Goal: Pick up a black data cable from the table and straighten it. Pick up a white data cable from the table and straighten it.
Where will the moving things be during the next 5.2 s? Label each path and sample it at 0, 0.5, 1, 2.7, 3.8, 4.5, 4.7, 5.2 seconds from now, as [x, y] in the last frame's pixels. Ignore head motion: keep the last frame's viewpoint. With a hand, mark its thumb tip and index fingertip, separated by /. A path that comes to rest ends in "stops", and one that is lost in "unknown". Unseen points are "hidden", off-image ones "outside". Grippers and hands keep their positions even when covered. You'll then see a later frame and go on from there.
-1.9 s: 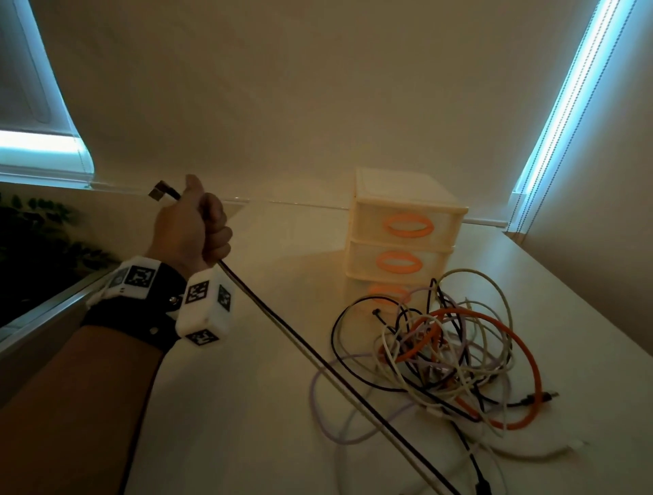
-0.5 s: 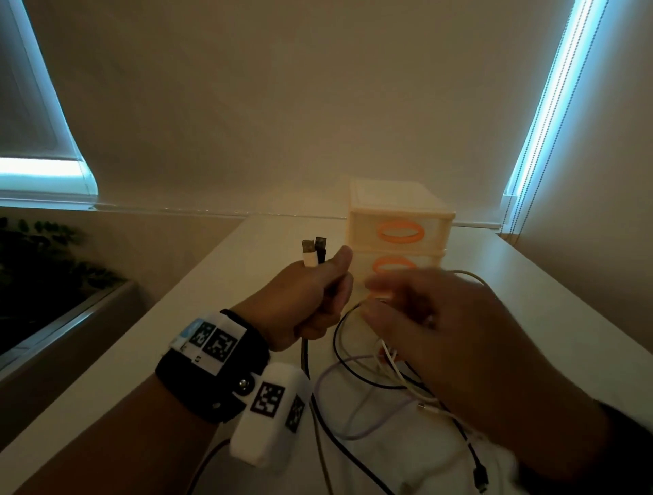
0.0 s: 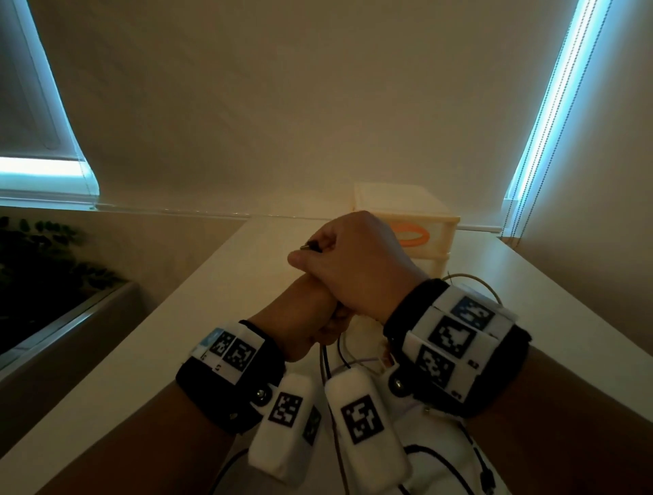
pair of black and white USB cables: [325, 367] [272, 343] hidden hidden [281, 421] stops
tangle of multicolored cables: [408, 367] [408, 367] [408, 367] [408, 367] [435, 348] [440, 353] [436, 352] [426, 359]
left hand: [342, 284]/[342, 297] [253, 195]/[259, 246] unknown
right hand: [290, 249]/[305, 254] [283, 361]/[272, 376] unknown

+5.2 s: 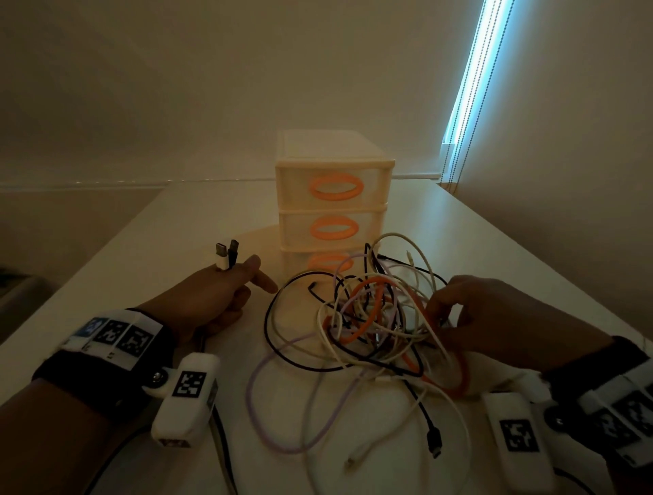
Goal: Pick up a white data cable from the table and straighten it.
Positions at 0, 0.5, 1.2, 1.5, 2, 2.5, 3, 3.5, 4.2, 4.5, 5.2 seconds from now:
pair of black and white USB cables: [216, 416] [218, 418] [223, 423] [226, 421] [224, 416] [225, 416] [222, 351] [240, 348] [195, 329] [186, 334] [242, 362]
thin white USB cable: hidden hidden hidden hidden [390, 237] [369, 244] [317, 257] [275, 285] [253, 250] [245, 267] [284, 282]
tangle of multicolored cables: [369, 322] [382, 318] [366, 327] [372, 322] [388, 292] [395, 301] [347, 309] [375, 295] [372, 293] [372, 293] [368, 304]
left hand: [256, 254]/[275, 288] [258, 255]/[276, 293] [257, 257]/[272, 296] [255, 256]/[272, 296] [252, 253]/[271, 296] [251, 254]/[269, 295] [233, 213]/[270, 245] [253, 221]/[283, 256] [90, 166]/[136, 193] [125, 167]/[133, 192] [278, 242]/[272, 291]
right hand: [427, 341]/[426, 331] [447, 312]/[438, 302] [335, 305]/[368, 315] [340, 291]/[365, 306] [382, 199]/[388, 207] [359, 214]/[367, 233] [314, 222]/[301, 238] [279, 287]/[273, 310] [315, 274]/[318, 294] [319, 295]/[326, 315] [322, 242]/[315, 250]

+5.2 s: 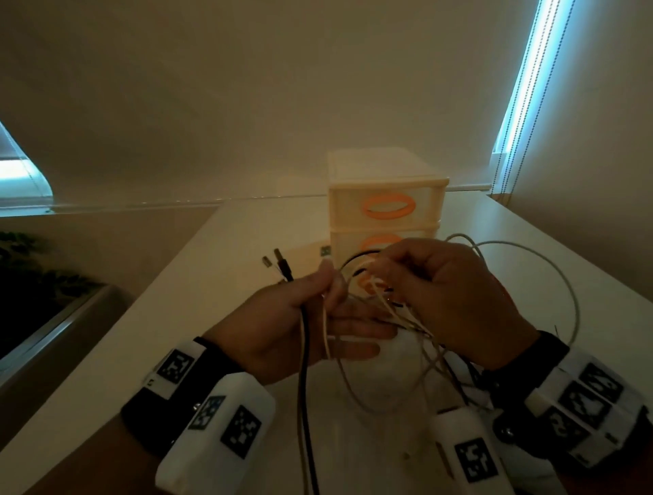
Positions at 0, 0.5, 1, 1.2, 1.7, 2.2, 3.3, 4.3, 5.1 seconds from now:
pair of black and white USB cables: [303, 378] [287, 364] [304, 362] [305, 358] [300, 354] [276, 351] [294, 380] [296, 363] [270, 366]
thin white USB cable: [342, 301] [323, 315] [315, 307] [324, 272] [308, 298] [313, 296] [342, 333] [325, 313] [303, 310]
tangle of multicolored cables: [428, 327] [433, 313] [433, 313] [433, 313] [433, 313] [428, 319] [449, 318] [424, 322] [416, 342]
left hand: [336, 262]/[331, 309] [302, 243]/[315, 287] [294, 231]/[348, 250] [285, 227]/[327, 258] [265, 216]/[299, 239] [219, 200]/[227, 224] [345, 267]/[326, 319] [260, 217]/[264, 250] [213, 190]/[218, 225]
right hand: [379, 262]/[372, 270] [345, 340]/[322, 326] [337, 330]/[324, 338] [358, 290]/[359, 303] [340, 324]/[331, 329] [375, 361]/[368, 313] [370, 266]/[382, 284] [346, 348]/[340, 332] [364, 326]/[363, 325]

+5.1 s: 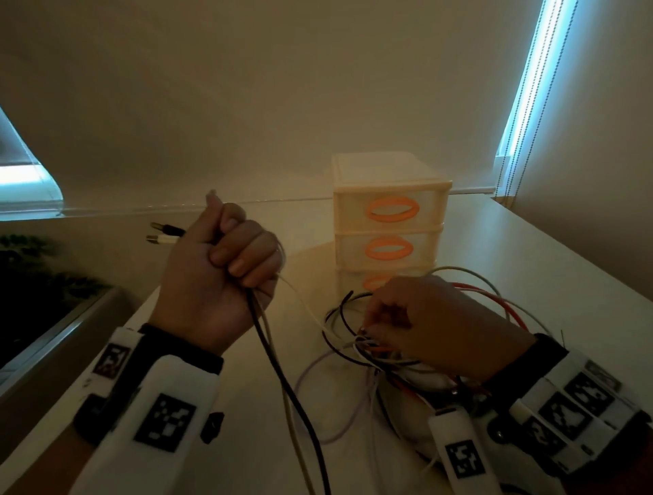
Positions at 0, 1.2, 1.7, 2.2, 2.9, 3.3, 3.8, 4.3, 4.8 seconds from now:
pair of black and white USB cables: [276, 365] [276, 392] [241, 354] [248, 353] [261, 356] [243, 351] [238, 343] [286, 368] [296, 346]
thin white USB cable: [308, 311] [336, 358] [327, 258] [317, 249] [326, 250] [309, 229] [294, 219] [346, 260] [339, 306]
tangle of multicolored cables: [418, 342] [421, 356] [402, 322] [404, 321] [412, 322] [423, 303] [433, 293] [414, 346] [424, 357]
left hand: [221, 195]/[226, 228] [355, 324]/[334, 350] [299, 250]/[284, 282] [281, 232]/[278, 263] [297, 237]/[291, 267] [259, 225]/[255, 247] [222, 210]/[225, 234] [328, 252]/[328, 287] [256, 221]/[267, 239]
right hand: [368, 328]/[366, 326] [366, 354]/[356, 330] [426, 278]/[435, 279] [435, 293]/[439, 283] [444, 264]/[442, 259] [461, 235]/[460, 234] [492, 229]/[488, 224] [372, 301]/[358, 270] [402, 279]/[415, 309]

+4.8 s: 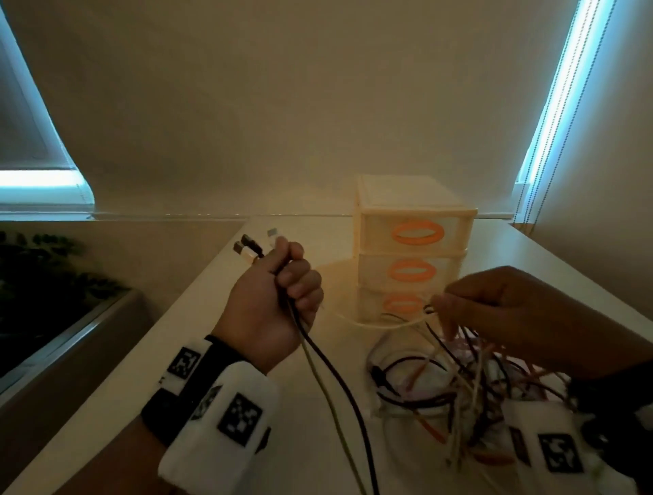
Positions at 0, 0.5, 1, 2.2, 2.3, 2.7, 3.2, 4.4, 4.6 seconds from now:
pair of black and white USB cables: [321, 362] [338, 397] [331, 365] [346, 389] [343, 389] [338, 397] [342, 394] [351, 400] [342, 395]
thin white USB cable: [367, 326] [387, 348] [342, 289] [384, 306] [377, 303] [377, 312] [376, 314] [365, 304] [358, 300]
tangle of multicolored cables: [454, 383] [454, 382] [445, 385] [438, 382] [432, 374] [447, 384] [445, 387] [419, 391] [411, 392]
left hand: [289, 238]/[300, 256] [385, 299]/[374, 336] [298, 237]/[308, 263] [357, 275]/[376, 299] [351, 270]/[376, 278] [344, 273]/[356, 298] [348, 271]/[362, 301] [343, 275]/[358, 294] [332, 271]/[347, 289]
right hand: [433, 303]/[442, 334] [425, 254]/[417, 271] [387, 324]/[385, 337] [392, 325]/[380, 288] [411, 329]/[399, 274] [420, 346]/[408, 316] [431, 325]/[421, 319] [392, 360]/[386, 344] [384, 360]/[380, 341]

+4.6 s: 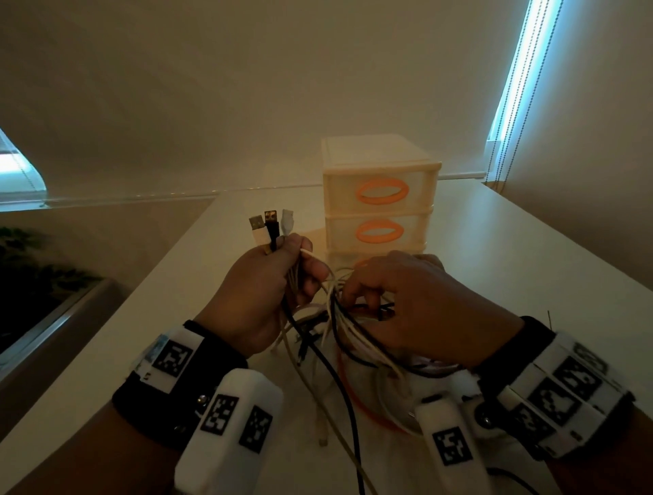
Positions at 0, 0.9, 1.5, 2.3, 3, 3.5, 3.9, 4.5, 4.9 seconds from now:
pair of black and white USB cables: [311, 357] [300, 342] [310, 356] [307, 347] [293, 346] [296, 349] [296, 346] [305, 354] [302, 355]
thin white USB cable: [321, 262] [319, 249] [311, 272] [330, 260] [319, 268] [313, 256] [335, 240] [334, 251] [336, 253]
tangle of multicolored cables: [377, 347] [391, 298] [370, 367] [364, 329] [381, 316] [375, 324] [388, 292] [374, 326] [375, 328]
left hand: [295, 235]/[311, 253] [262, 234]/[281, 249] [288, 246]/[305, 272] [293, 227]/[310, 252] [257, 238]/[275, 255] [264, 238]/[283, 256] [260, 237]/[280, 255] [279, 234]/[297, 254] [277, 236]/[295, 255]
right hand: [349, 319]/[346, 301] [445, 249]/[426, 231] [316, 346]/[304, 330] [359, 279]/[372, 283] [419, 262]/[414, 263] [374, 256]/[371, 261] [421, 214]/[409, 225] [378, 255]/[378, 258] [383, 253]/[380, 260]

